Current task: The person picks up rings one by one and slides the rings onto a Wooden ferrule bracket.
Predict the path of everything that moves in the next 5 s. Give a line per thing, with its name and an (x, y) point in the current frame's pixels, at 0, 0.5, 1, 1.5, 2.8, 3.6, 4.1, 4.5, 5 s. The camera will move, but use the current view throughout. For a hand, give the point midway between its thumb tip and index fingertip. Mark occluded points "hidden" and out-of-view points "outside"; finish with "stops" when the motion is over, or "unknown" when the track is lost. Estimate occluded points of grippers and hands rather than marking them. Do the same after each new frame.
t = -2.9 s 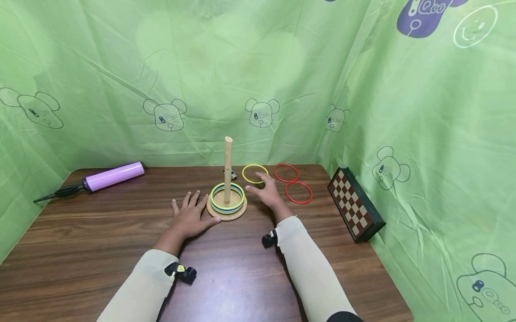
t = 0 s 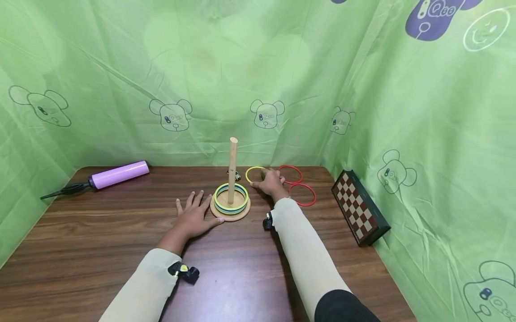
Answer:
yellow plastic ring: (258, 175) (258, 175) (258, 176) (258, 177) (250, 147) (237, 167) (233, 181) (232, 188) (231, 192)
right hand: (254, 178) (256, 176) (256, 177) (253, 177) (244, 148) (234, 166) (231, 181) (230, 189) (228, 194)

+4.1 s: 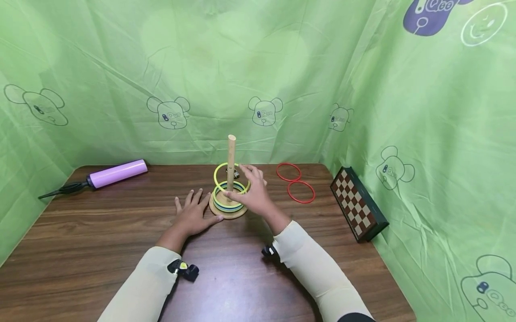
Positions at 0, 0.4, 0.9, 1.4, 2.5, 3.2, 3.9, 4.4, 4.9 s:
yellow plastic ring: (231, 179) (230, 186) (230, 190) stops
right hand: (229, 179) (229, 187) (226, 192) (228, 193) (227, 194) (237, 191) (258, 189) (272, 189) (285, 187)

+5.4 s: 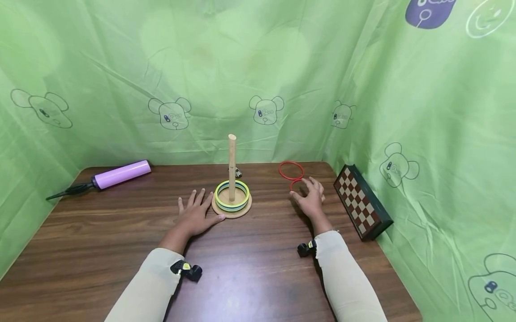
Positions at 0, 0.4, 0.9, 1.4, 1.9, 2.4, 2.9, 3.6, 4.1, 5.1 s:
red plastic ring: (304, 191) (304, 190) (304, 191) (303, 191) (297, 192) (290, 187) (281, 184) (269, 168) (260, 153) (238, 159)
right hand: (296, 186) (297, 187) (300, 188) (299, 190) (294, 188) (287, 188) (278, 185) (265, 171) (256, 155) (235, 161)

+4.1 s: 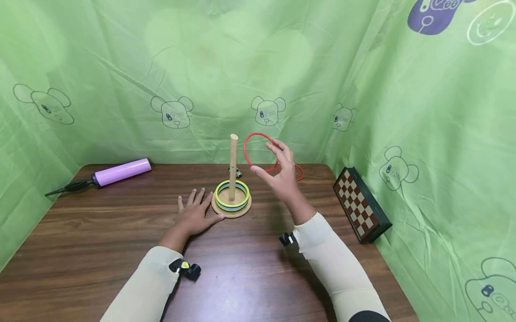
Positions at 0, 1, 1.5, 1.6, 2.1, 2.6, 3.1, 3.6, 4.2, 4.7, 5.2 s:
red plastic ring: (261, 153) (239, 159) (235, 180) (235, 182) (233, 188) (232, 191) stops
right hand: (257, 155) (236, 161) (232, 180) (231, 184) (230, 189) (228, 192) (228, 193) (233, 189) (261, 181) (277, 179) (288, 178)

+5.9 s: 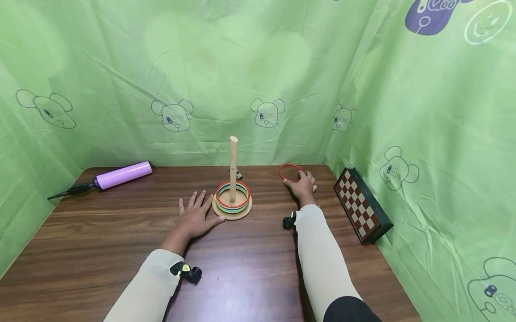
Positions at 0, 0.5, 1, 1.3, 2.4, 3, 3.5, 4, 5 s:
red plastic ring: (292, 174) (291, 174) (292, 176) (291, 175) (274, 157) (252, 144) (240, 159) (233, 179) (233, 192)
right hand: (291, 175) (291, 175) (292, 176) (293, 175) (276, 160) (257, 147) (244, 161) (238, 181) (237, 194)

